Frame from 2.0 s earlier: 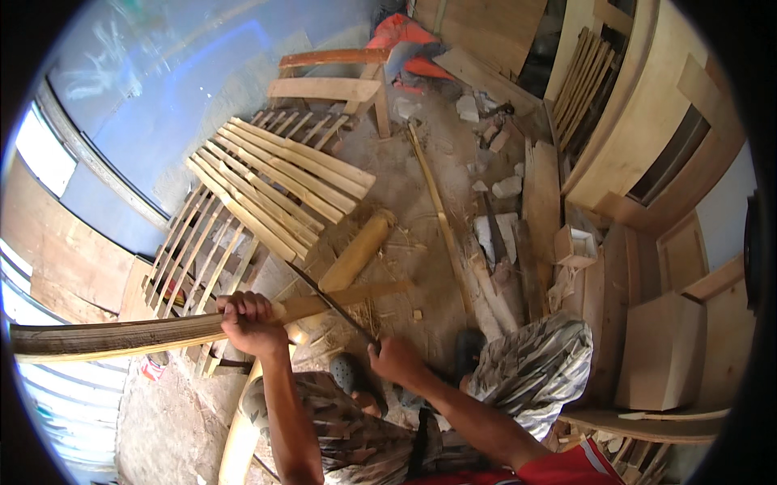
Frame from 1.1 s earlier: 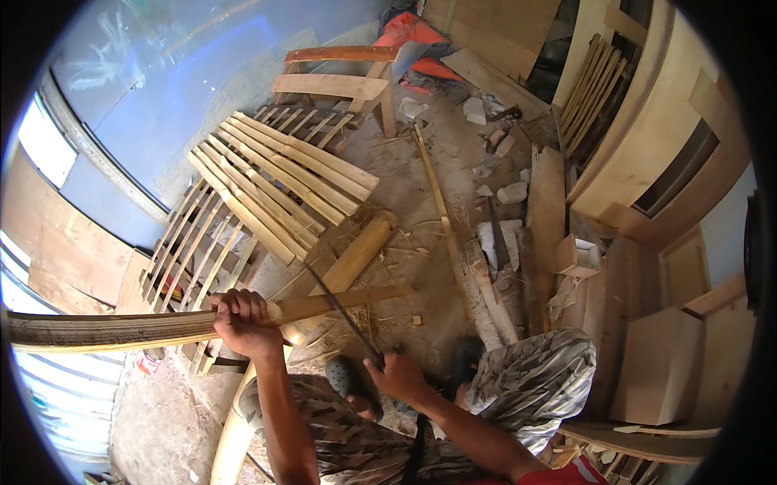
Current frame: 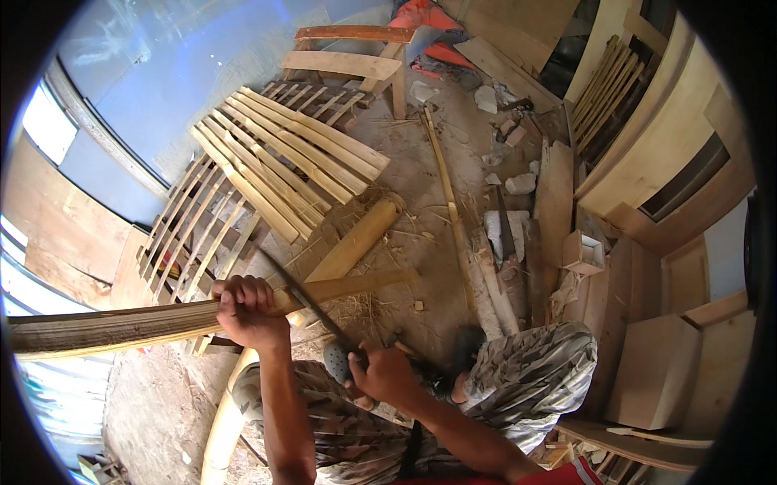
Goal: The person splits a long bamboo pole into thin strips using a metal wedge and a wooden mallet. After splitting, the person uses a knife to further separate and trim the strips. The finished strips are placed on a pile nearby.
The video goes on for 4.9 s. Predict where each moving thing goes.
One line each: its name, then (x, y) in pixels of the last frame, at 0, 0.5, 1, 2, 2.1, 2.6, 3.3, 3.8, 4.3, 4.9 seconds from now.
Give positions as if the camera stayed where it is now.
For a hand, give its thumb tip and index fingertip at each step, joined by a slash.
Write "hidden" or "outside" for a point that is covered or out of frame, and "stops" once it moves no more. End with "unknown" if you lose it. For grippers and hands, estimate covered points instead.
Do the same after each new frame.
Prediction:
long split bamboo strip: (277, 303) (284, 299) (271, 301) (280, 297) (279, 301) (267, 300) (272, 299) (267, 303) (257, 301) (263, 296)
long dark machete knife: (313, 306) (353, 319) (350, 294) (387, 302) (383, 296) (373, 310) (378, 316) (378, 294) (341, 301) (362, 310)
left hand: (223, 293)/(235, 301) (223, 294)/(235, 302) (215, 295)/(228, 302) (223, 295)/(234, 302) (221, 295)/(233, 302) (213, 293)/(223, 301) (215, 292)/(225, 299) (211, 290)/(222, 299) (201, 294)/(211, 300) (208, 287)/(217, 291)
right hand: (357, 356)/(370, 353) (374, 346)/(385, 347) (376, 346)/(385, 343) (389, 344)/(399, 346) (393, 343)/(403, 346) (367, 343)/(380, 344) (383, 339)/(392, 338) (388, 342)/(397, 343) (371, 344)/(383, 342) (387, 340)/(396, 342)

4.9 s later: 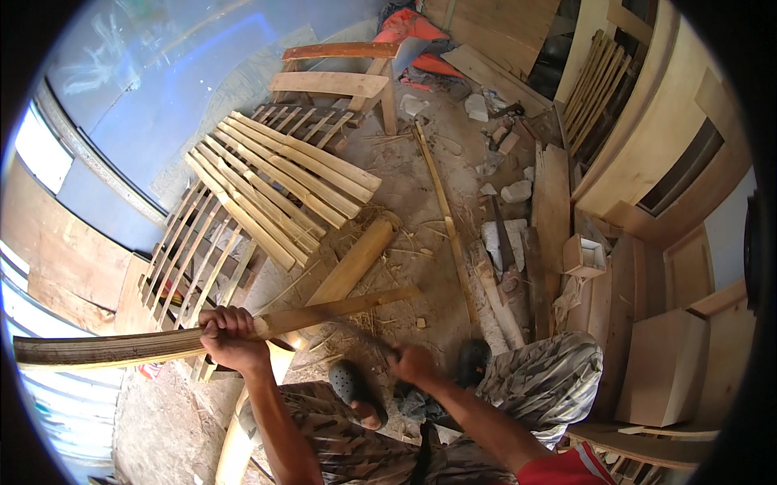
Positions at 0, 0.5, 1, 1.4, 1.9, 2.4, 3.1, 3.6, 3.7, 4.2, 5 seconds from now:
long split bamboo strip: (261, 327) (262, 325) (254, 331) (255, 327) (280, 330) (282, 331) (280, 330) (279, 326) stops
long dark machete knife: (362, 332) (381, 324) (408, 326) (407, 334) (322, 332) (361, 327) (351, 341) (382, 319) (378, 327) (357, 324) (396, 322)
left hand: (207, 321)/(215, 325) (209, 318)/(218, 321) (193, 317)/(206, 325) (193, 336)/(198, 292) (219, 323)/(235, 329) (227, 326)/(237, 334) (228, 325)/(238, 331) (223, 316)/(234, 318) (221, 319)/(232, 320) (225, 318)/(235, 320) (225, 314)/(233, 315)
right hand: (388, 360)/(398, 361) (398, 355)/(406, 356) (418, 364)/(427, 374) (411, 363)/(417, 372) (361, 365)/(371, 361) (378, 367)/(386, 368) (376, 368)/(388, 372) (398, 361)/(406, 366) (385, 369)/(396, 371) (380, 365)/(392, 370) (398, 363)/(410, 368)

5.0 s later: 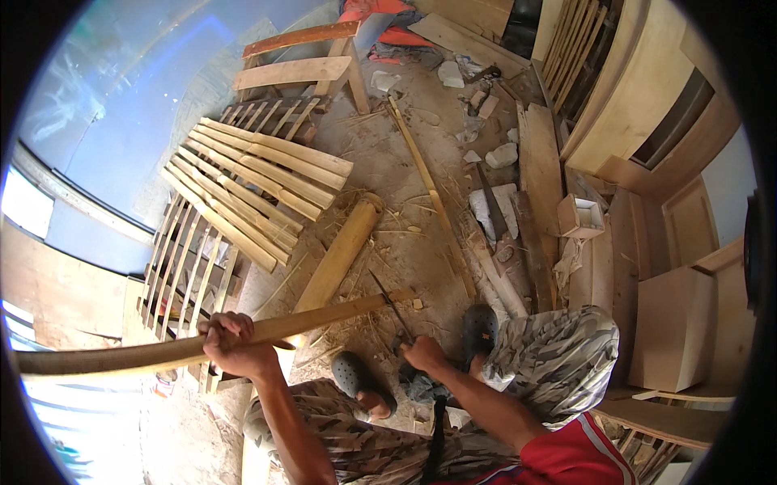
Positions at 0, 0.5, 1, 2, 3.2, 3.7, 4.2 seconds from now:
long split bamboo strip: (257, 331) (259, 327) (247, 301) (255, 308) (250, 325) (239, 325) (233, 333)
long dark machete knife: (392, 307) (397, 300) (401, 302) (405, 305) (391, 319) (408, 313) (333, 313)
left hand: (208, 331)/(216, 331) (208, 326)/(218, 330) (231, 298)/(223, 259) (249, 291)/(251, 280) (230, 308)/(238, 298) (229, 311)/(236, 300) (221, 324)/(226, 310)
right hand: (399, 348)/(412, 351) (402, 355)/(411, 364) (409, 342)/(418, 352) (412, 345)/(422, 353) (401, 347)/(413, 350) (413, 353)/(424, 355) (367, 353)/(376, 345)

